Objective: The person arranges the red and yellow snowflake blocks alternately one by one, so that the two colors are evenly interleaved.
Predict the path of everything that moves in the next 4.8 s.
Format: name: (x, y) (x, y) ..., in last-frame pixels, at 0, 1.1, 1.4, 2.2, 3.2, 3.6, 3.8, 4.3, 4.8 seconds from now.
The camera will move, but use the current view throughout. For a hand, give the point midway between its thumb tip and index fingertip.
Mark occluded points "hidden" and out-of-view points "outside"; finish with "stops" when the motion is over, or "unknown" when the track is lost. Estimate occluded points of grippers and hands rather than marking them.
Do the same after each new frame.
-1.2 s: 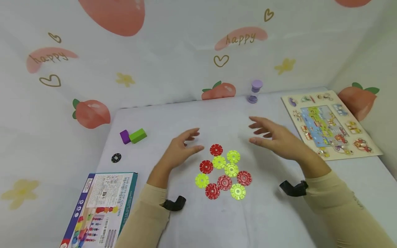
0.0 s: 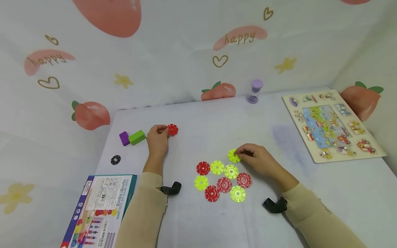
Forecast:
red snowflake block: (172, 130) (160, 128) stops
yellow snowflake block: (234, 156) (196, 131) (196, 131) (180, 127) (173, 127) stops
red snowflake block: (203, 168) (203, 168) (203, 168) (203, 168) (203, 168) (203, 168) (203, 168) (201, 169) (206, 157)
left hand: (166, 127) (167, 134) (167, 134) (170, 133) (169, 133) (173, 132) (177, 134) unknown
right hand: (236, 156) (198, 141) (195, 141) (182, 134) (173, 135) (179, 130) (190, 144) (199, 169) (203, 153)

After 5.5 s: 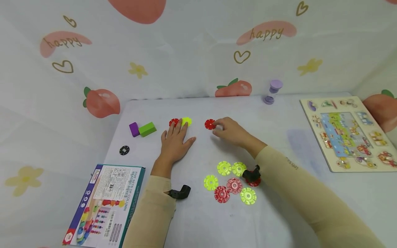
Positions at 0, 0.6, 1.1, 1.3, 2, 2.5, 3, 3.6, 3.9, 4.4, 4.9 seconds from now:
red snowflake block: (210, 124) (202, 121) (197, 120) stops
yellow snowflake block: (239, 169) (239, 169) (239, 169) (239, 169) (239, 169) (239, 169) (239, 169) (239, 169) (239, 169) (244, 167) (233, 136)
right hand: (210, 130) (202, 134) (195, 133) unknown

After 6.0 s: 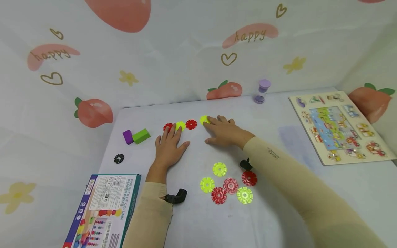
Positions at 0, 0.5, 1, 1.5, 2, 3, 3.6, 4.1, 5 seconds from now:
red snowflake block: (249, 178) (249, 178) (249, 178) (249, 178) (249, 178) (249, 178) (255, 180) (231, 142) (216, 121)
right hand: (203, 133) (200, 135) (199, 136) (198, 137) (210, 123) (247, 179) (252, 179) (233, 146) (215, 135)

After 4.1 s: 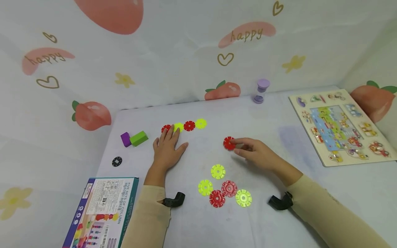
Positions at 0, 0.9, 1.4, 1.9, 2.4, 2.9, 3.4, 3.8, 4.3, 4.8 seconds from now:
red snowflake block: (230, 143) (214, 122) stops
yellow snowflake block: (218, 172) (218, 172) (218, 172) (218, 172) (218, 172) (217, 172) (221, 164) (227, 121) (227, 118) (223, 118)
right hand: (231, 148) (213, 136) (210, 134) (210, 134) (209, 132) (217, 174) (222, 161) (226, 128) (227, 127) (221, 132)

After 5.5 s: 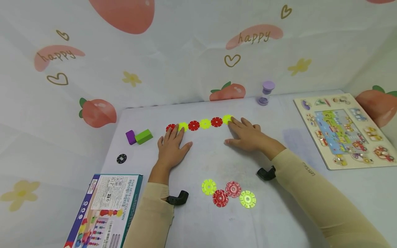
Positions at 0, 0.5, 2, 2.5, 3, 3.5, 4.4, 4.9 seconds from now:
red snowflake block: (233, 189) (233, 189) (242, 133) (241, 117) stops
yellow snowflake block: (247, 199) (247, 199) (247, 199) (247, 199) (247, 199) (247, 199) (247, 199) (254, 205)
right hand: (225, 132) (233, 148) (240, 137) (239, 125) unknown

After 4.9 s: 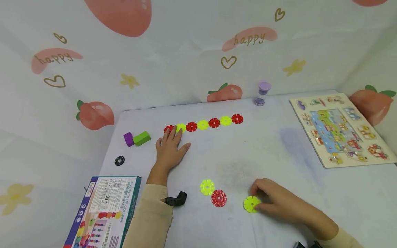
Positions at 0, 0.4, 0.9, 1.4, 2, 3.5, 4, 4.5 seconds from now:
yellow snowflake block: (252, 204) (251, 164) (251, 117) stops
red snowflake block: (219, 198) (219, 198) (219, 198) (219, 198) (219, 198) (246, 197) (253, 157) (265, 119)
right hand: (252, 203) (254, 166) (250, 122) (246, 129) (243, 129) (242, 199) (256, 155) (267, 119)

